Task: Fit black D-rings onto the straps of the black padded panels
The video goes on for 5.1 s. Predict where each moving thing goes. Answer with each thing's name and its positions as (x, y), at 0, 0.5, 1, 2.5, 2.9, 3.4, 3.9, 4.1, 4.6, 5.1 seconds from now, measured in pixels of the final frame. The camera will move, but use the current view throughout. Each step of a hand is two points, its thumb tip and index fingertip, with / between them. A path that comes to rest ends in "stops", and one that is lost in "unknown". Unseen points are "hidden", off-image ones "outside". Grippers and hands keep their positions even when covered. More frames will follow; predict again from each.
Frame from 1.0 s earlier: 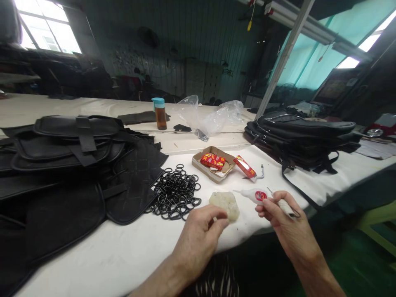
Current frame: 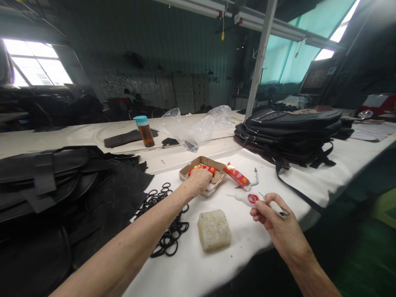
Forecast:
white-handled awl: (277, 208) (275, 209) (268, 202) (253, 202) (250, 177) (226, 157) (219, 168) (217, 171) (216, 166) (210, 164)
small white glue tube with red label: (249, 198) (248, 198) (242, 193) (230, 191) (231, 171) (212, 167) (213, 172) (212, 170) (211, 166) (205, 165)
right hand: (257, 202)/(266, 206) (257, 202)/(265, 206) (249, 196)/(259, 199) (235, 193)/(246, 197) (234, 171)/(244, 174) (218, 156)/(220, 155) (217, 170)/(220, 165) (212, 174)/(214, 168) (216, 170)/(216, 166) (210, 176)/(207, 166)

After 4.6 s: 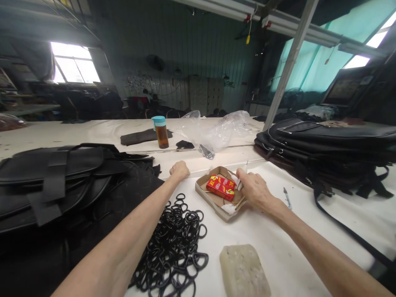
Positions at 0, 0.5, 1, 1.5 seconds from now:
left hand: (192, 164)/(188, 163) (209, 160)/(208, 162) unknown
right hand: (240, 184)/(240, 179) (234, 191)/(232, 179) (233, 190)/(231, 177) (236, 178)/(236, 173)

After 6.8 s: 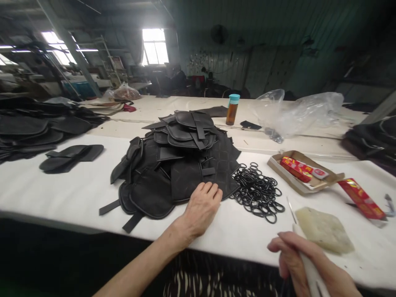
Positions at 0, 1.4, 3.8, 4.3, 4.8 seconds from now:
white-handled awl: (308, 260) (240, 203) hidden hidden hidden
left hand: (218, 202)/(221, 195) (184, 195)/(186, 191) unknown
right hand: (282, 251)/(273, 240) (237, 196)/(232, 198) unknown

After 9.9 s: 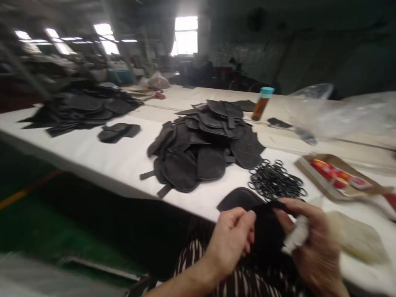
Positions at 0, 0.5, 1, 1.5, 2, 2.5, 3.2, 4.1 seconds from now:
white-handled awl: hidden (281, 277) (337, 287) (294, 271) (309, 271) (297, 263) (293, 257) (291, 253)
black padded panel with strap: (257, 219) (249, 217) (273, 246) (259, 216) (259, 221) (261, 226) stops
black D-ring: hidden hidden hidden hidden (272, 245) (270, 236) (268, 230) (267, 229)
left hand: (255, 211)/(262, 230) (257, 218)/(264, 233) (269, 243)/(279, 247) (263, 215)/(273, 223) (267, 220)/(276, 232) (266, 222)/(276, 234) (274, 234)/(280, 246) (271, 231)/(270, 247)

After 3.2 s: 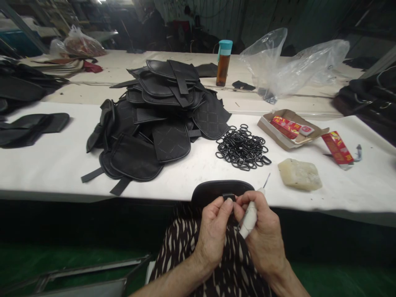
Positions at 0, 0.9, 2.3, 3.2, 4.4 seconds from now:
white-handled awl: (251, 214) (249, 211) (256, 208) (276, 218) (248, 224)
black padded panel with strap: (223, 197) (221, 197) (220, 202) (229, 192) (228, 191)
black D-ring: (230, 197) (229, 197) (225, 219) (229, 209) (229, 205)
left hand: (233, 200)/(241, 208) (232, 198)/(233, 212) (226, 199)/(233, 207) (228, 191)/(235, 201) (229, 193)/(232, 203)
right hand: (237, 206)/(240, 208) (235, 203)/(240, 203) (243, 198)/(244, 194) (252, 205)/(256, 206) (237, 215)/(233, 218)

